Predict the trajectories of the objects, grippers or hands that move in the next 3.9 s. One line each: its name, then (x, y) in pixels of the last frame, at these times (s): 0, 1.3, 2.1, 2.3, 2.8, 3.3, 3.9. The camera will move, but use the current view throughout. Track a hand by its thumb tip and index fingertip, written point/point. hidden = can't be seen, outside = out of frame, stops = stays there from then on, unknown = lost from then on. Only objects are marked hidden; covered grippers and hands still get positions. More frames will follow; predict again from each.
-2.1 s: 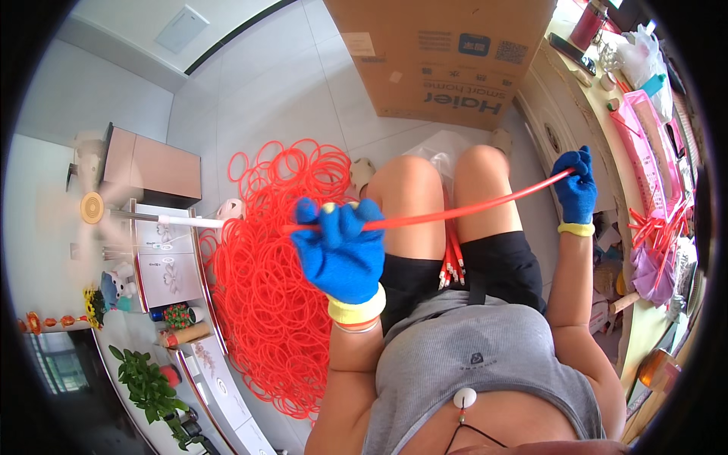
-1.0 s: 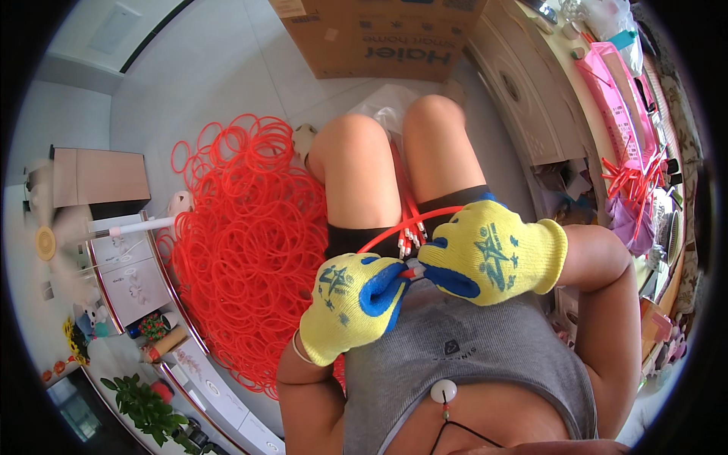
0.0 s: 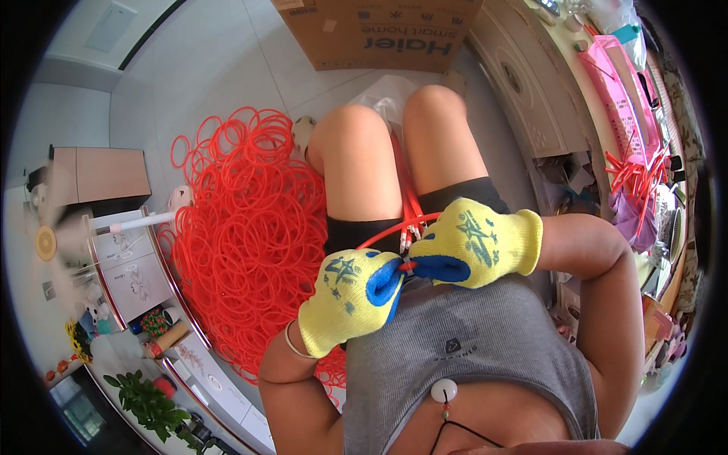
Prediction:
red plastic tube: hidden (515, 142) (438, 216) (428, 215) (414, 215) stops
left hand: (393, 276)/(397, 267) (367, 182)/(396, 164) (216, 333)/(251, 329) (376, 304)/(374, 286) (403, 281)/(404, 271) (409, 275)/(417, 254) (411, 276)/(421, 264)

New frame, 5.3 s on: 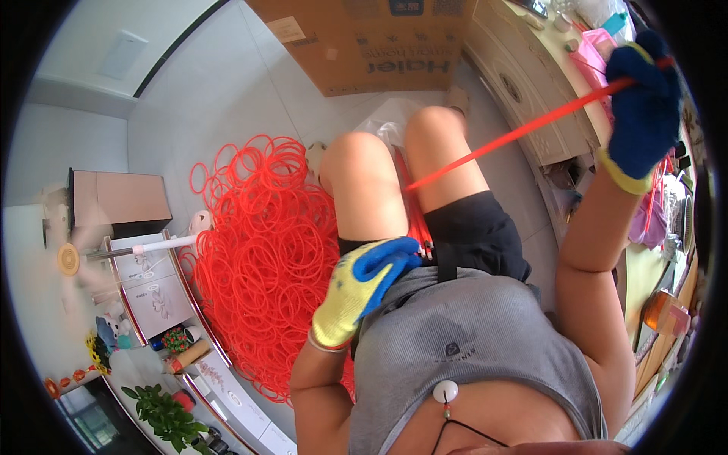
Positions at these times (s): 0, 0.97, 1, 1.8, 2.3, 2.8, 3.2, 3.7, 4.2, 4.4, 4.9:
red plastic tube: (535, 124) (389, 173) (389, 176) (416, 237) (411, 226) (408, 222) (403, 241) (395, 239) hidden hidden hidden
left hand: (396, 260)/(404, 245) (236, 252)/(217, 200) (236, 254)/(218, 203) (366, 302)/(366, 293) (403, 314)/(407, 290) (392, 296)/(400, 280) (383, 290)/(390, 272) (387, 294)/(394, 275) (272, 306)/(262, 295) (308, 287)/(303, 273) (342, 259)/(339, 241)
right hand: (660, 79)/(644, 43) (538, 108)/(531, 97) (537, 110)/(529, 99) (499, 247)/(483, 235) (444, 295)/(444, 287) (440, 281)/(419, 265) (440, 286)/(414, 263) (437, 283)/(412, 269) (412, 239)/(400, 229) (408, 225)/(397, 213) (410, 242)/(398, 232)

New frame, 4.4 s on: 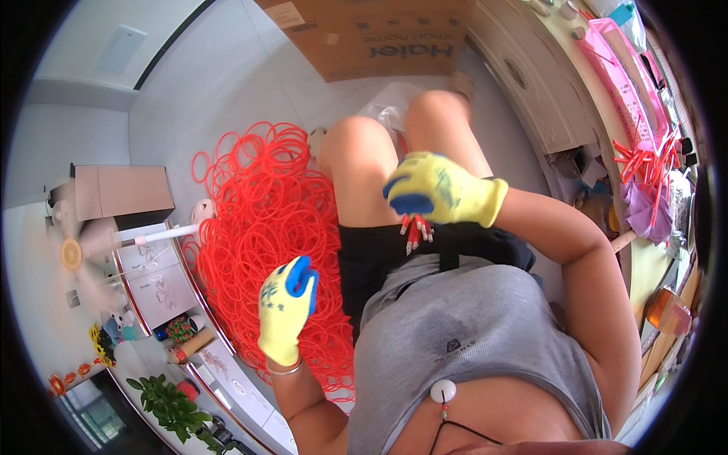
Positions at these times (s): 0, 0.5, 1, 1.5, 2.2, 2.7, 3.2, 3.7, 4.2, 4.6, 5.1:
red plastic tube: hidden hidden (521, 117) (422, 130) (415, 225) (414, 226) (414, 225) (414, 222) (411, 225) (412, 238) (411, 235)
left hand: (310, 274)/(304, 259) (343, 245)/(341, 227) (387, 235)/(409, 209) (258, 202)/(263, 173) (372, 303)/(361, 291) (401, 285)/(396, 275) (402, 281)/(397, 274) (402, 278)/(401, 270) (390, 272)/(392, 255) (394, 281)/(399, 265) (389, 260)/(390, 247)
right hand: (411, 211)/(400, 198) (414, 228)/(401, 217) unknown

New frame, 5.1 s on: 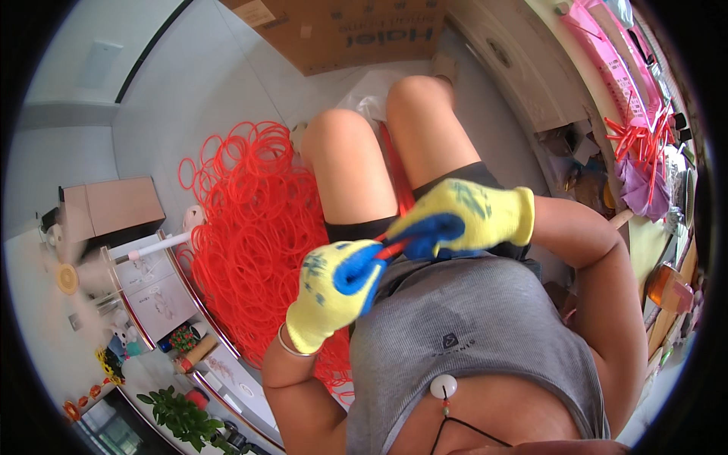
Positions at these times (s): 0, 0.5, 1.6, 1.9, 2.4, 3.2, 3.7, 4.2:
red plastic tube: (396, 231) (344, 148) (325, 179) hidden hidden hidden hidden hidden
red plastic tube: hidden hidden hidden hidden (397, 193) (427, 123) (390, 193) (386, 214)
left hand: (375, 258)/(375, 245) (288, 220)/(323, 226) (285, 229)/(285, 202) (233, 291)/(236, 283) (275, 261)/(271, 250) (269, 196)/(280, 165) (203, 239)/(231, 252) (380, 303)/(378, 279)
right hand: (434, 256)/(399, 231) (404, 168)/(372, 153) (386, 193)/(367, 201) (429, 206)/(404, 197) (414, 208)/(391, 181) (607, 71)/(600, 50) (583, 57)/(584, 70) (448, 282)/(429, 266)

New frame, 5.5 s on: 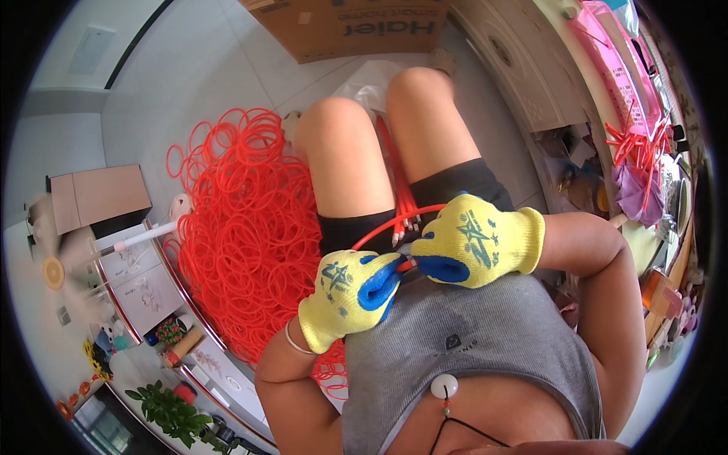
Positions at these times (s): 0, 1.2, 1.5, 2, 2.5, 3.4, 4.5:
red plastic tube: hidden hidden (479, 107) (445, 128) (382, 189) (386, 206) (397, 218)
left hand: (393, 280)/(400, 260) (305, 251)/(296, 231) (332, 247)/(329, 225) (278, 205)/(292, 157) (175, 267)/(204, 283) (386, 284)/(385, 274) (399, 284)/(411, 266)
right hand: (438, 270)/(416, 250) (401, 236)/(392, 231) (573, 85)/(534, 33) (630, 75)/(624, 52) (568, 40)/(574, 45) (440, 276)/(417, 253) (435, 277)/(414, 263)

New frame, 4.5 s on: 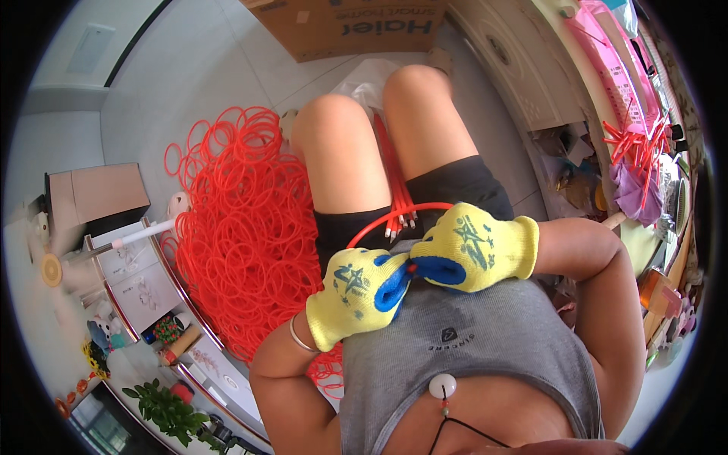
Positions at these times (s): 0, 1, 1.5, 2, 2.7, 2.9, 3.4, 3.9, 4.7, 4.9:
red plastic tube: (394, 214) (288, 254) (263, 268) hidden hidden hidden hidden hidden hidden hidden
red plastic tube: hidden hidden (430, 138) (503, 108) (434, 117) (407, 146) (401, 219) (389, 215) stops
left hand: (396, 281)/(408, 263) (254, 297)/(264, 288) (254, 287)/(247, 283) (316, 189)/(343, 153) (204, 205)/(215, 220) (197, 203)/(217, 225) (312, 331)/(304, 321) (381, 284)/(378, 271) (381, 268)/(383, 252) (387, 275)/(389, 258)
right hand: (431, 274)/(411, 260) (418, 206)/(402, 199) (499, 118)/(453, 104) unknown

